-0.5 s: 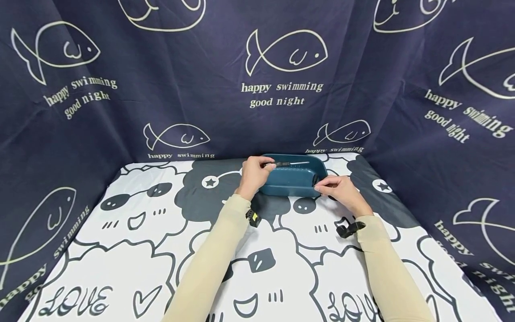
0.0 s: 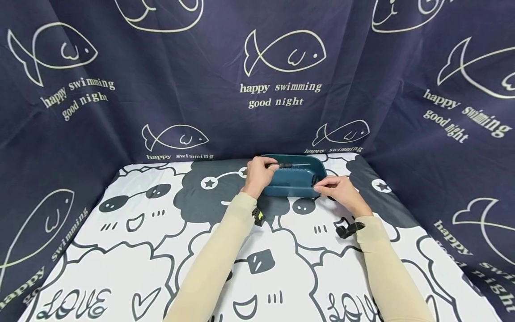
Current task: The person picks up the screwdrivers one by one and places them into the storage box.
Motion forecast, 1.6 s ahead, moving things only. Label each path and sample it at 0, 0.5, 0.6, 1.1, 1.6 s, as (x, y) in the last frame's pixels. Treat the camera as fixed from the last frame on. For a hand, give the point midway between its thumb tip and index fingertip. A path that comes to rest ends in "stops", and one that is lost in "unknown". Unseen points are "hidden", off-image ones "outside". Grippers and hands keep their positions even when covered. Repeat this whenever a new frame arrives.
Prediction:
black-handled screwdriver: (287, 165) (288, 169) (288, 169) (286, 175) (284, 182)

